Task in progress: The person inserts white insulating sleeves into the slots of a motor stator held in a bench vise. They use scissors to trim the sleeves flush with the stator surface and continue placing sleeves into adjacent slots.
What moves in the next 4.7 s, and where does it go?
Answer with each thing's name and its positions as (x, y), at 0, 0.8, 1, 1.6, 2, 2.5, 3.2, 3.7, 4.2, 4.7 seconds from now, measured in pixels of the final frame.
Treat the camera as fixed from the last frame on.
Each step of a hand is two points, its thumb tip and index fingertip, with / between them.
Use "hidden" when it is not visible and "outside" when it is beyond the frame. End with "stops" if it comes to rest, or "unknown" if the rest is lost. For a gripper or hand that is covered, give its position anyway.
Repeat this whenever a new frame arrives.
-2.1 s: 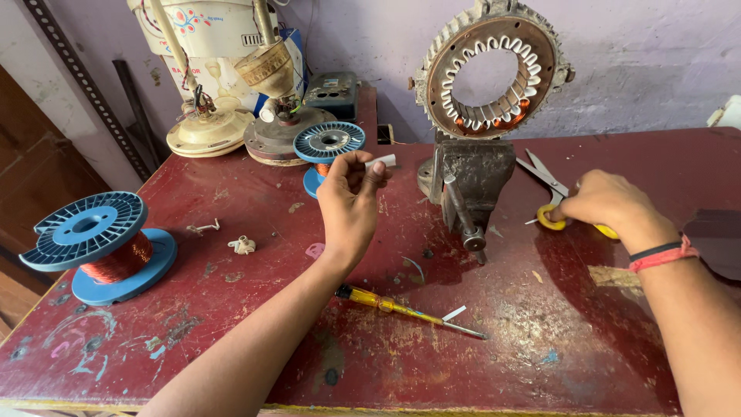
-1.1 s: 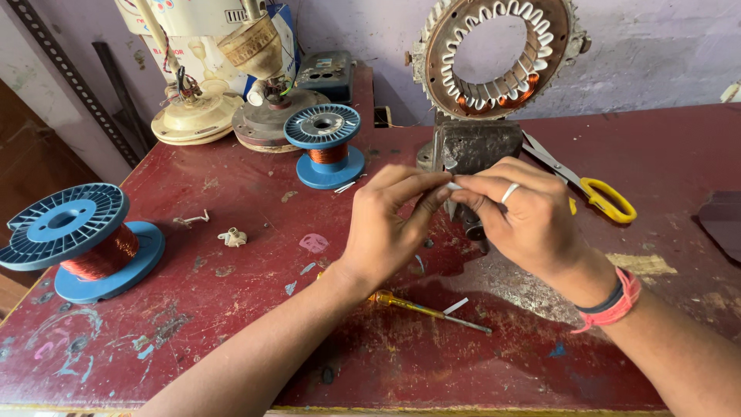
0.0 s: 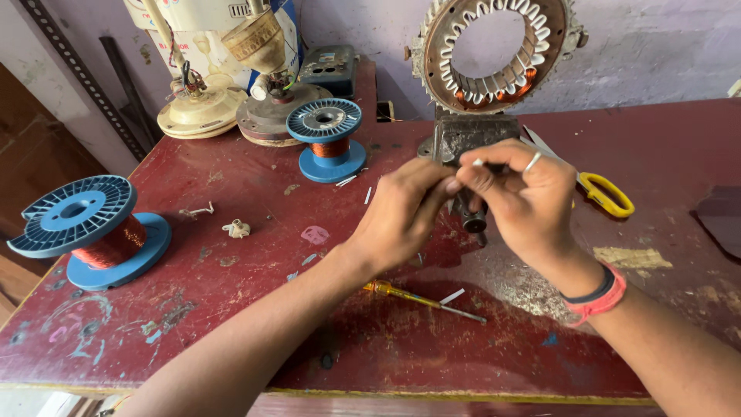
white insulating sleeve: (475, 164) (515, 142) (507, 145) (505, 147) (512, 143) (507, 145) (507, 146) (504, 150) (517, 148) (514, 156)
left hand: (458, 186)/(458, 180) (502, 161)/(513, 153) (501, 162)/(510, 154) (500, 161)/(504, 159) (505, 160)/(511, 157) (504, 157)/(499, 161) (495, 163)/(500, 159) (501, 162)/(495, 167) (509, 157)/(512, 169) (504, 162)/(513, 169)
right hand: (468, 171)/(467, 163) (511, 142)/(514, 138) (510, 144)/(509, 138) (512, 145)/(510, 141) (518, 138)/(518, 140) (511, 142)/(512, 143) (503, 147)/(507, 149) (509, 148)/(511, 154) (531, 143)/(527, 146) (535, 144)/(528, 152)

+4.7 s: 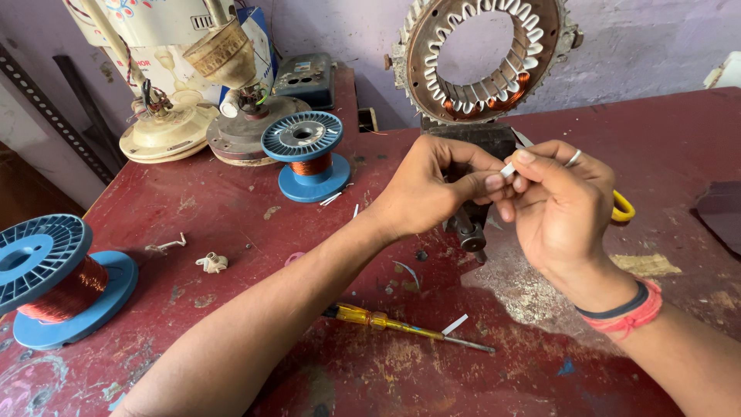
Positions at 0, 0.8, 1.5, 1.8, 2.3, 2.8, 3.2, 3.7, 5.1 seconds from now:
white insulating sleeve: (508, 169) (507, 146) (506, 170) (508, 166) (487, 156) (499, 149) (495, 156) (495, 144) (468, 100)
left hand: (498, 177)/(508, 183) (499, 166)/(499, 195) (501, 181)/(497, 207) (503, 180)/(498, 203) (483, 151)/(484, 145) (488, 147)/(487, 144) (485, 153)/(485, 147) (433, 87)/(374, 31) (459, 114)/(441, 72)
right hand: (529, 154)/(523, 164) (504, 157)/(504, 156) (519, 151)/(508, 172) (523, 144)/(507, 172) (503, 158)/(503, 148) (502, 159)/(511, 151) (494, 167)/(499, 157) (497, 158)/(504, 151) (466, 114)/(470, 104)

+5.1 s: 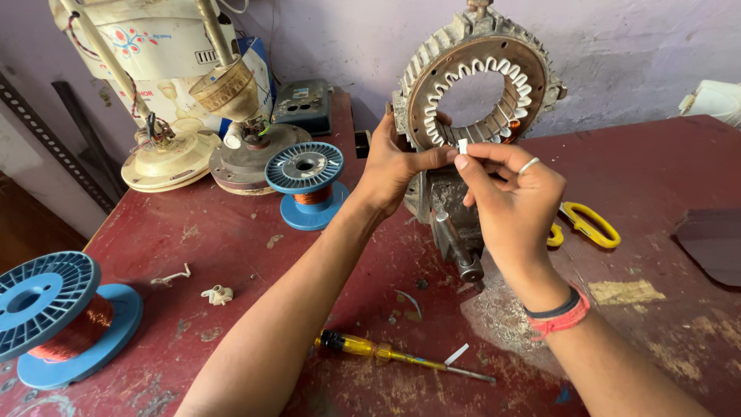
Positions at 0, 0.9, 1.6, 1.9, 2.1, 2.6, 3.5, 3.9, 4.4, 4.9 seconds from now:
white insulating sleeve: (463, 146) (450, 148) (445, 149) (445, 147) (445, 150) (446, 154) (447, 152) (446, 149) (443, 148) (451, 169)
left hand: (454, 155)/(436, 113) (448, 162)/(430, 106) (445, 166)/(433, 110) stops
right hand: (461, 160)/(465, 149) (455, 154)/(455, 142) (453, 152)/(451, 148) (447, 155)/(449, 152) (447, 157)/(453, 151) (448, 162)/(454, 151) (455, 158)/(458, 145) (453, 152)/(455, 146) (448, 146)/(448, 142) (447, 147)/(446, 156)

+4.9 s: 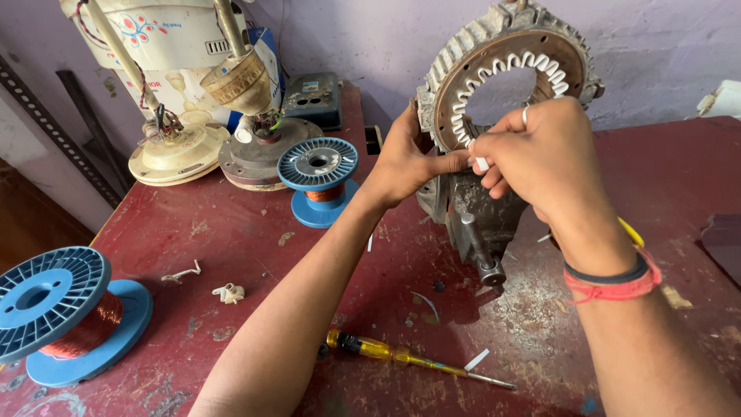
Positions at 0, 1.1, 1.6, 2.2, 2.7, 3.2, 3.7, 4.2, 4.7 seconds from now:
white insulating sleeve: (482, 163) (471, 149) (472, 145) stops
left hand: (469, 161)/(454, 103) (467, 159)/(452, 100) (468, 157)/(454, 107) (470, 155)/(452, 113) (473, 157)/(458, 112) (476, 159)/(460, 116) (474, 157)/(463, 117) (470, 155)/(458, 114) (472, 158)/(462, 119)
right hand: (479, 140)/(478, 150) (474, 160)/(472, 149) (477, 156)/(482, 147) (485, 153)/(487, 151) (482, 145)/(488, 150) (489, 145)/(492, 149) (486, 138)/(489, 151) (505, 140)/(509, 151) (486, 138)/(490, 146)

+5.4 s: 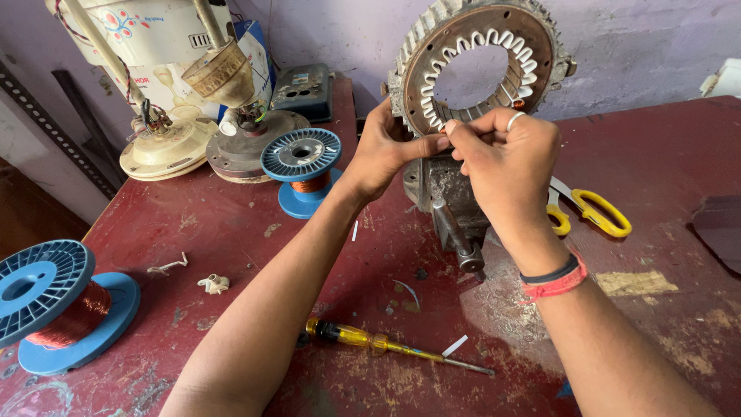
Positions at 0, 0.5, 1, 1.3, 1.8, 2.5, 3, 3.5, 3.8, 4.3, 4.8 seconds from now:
left hand: (444, 143)/(435, 101) (438, 148)/(431, 89) (458, 147)/(442, 98) (453, 144)/(435, 84) (457, 145)/(444, 105) (456, 154)/(438, 89) (442, 153)/(442, 87) (403, 172)/(398, 188) (404, 209)/(405, 217) (400, 235)/(398, 244) (443, 156)/(401, 80)
right hand: (452, 122)/(457, 137) (520, 130)/(520, 145) (468, 127)/(531, 112) (469, 136)/(508, 99) (491, 132)/(511, 96) (495, 131)/(496, 99) (500, 131)/(498, 103) (497, 129)/(499, 101) (499, 128)/(499, 98) (497, 128)/(497, 98) (463, 139)/(483, 104)

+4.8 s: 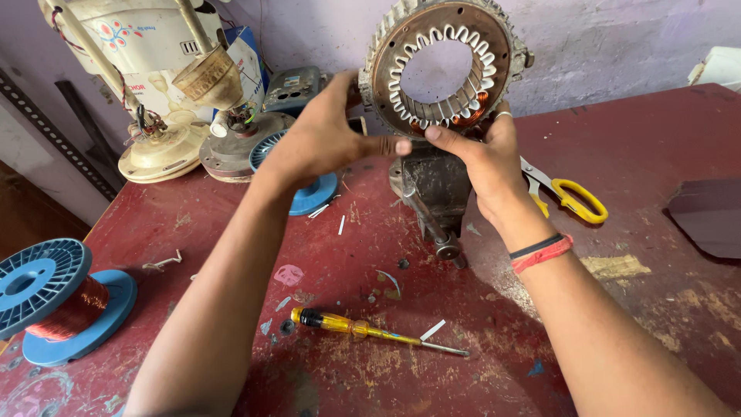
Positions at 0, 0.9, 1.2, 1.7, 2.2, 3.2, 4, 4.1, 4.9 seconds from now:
metal vise handle: (428, 220) (428, 220) (428, 220) (428, 220) (428, 220) (423, 212) (404, 192) (385, 200) (397, 199)
left hand: (409, 150)/(371, 81) (423, 133)/(416, 95) (420, 136)/(415, 103) (425, 136)/(416, 107) (298, 36)/(291, 36) (444, 248)/(412, 228) (420, 218)/(407, 220) (420, 219)/(408, 221) (423, 224)/(416, 231)
right hand: (428, 133)/(449, 101) (431, 133)/(447, 102) (434, 133)/(462, 100) (441, 133)/(461, 107) (455, 121)/(462, 136) (387, 168)/(405, 166) (426, 37)/(430, 105) (367, 75)/(383, 127) (348, 33)/(367, 114)

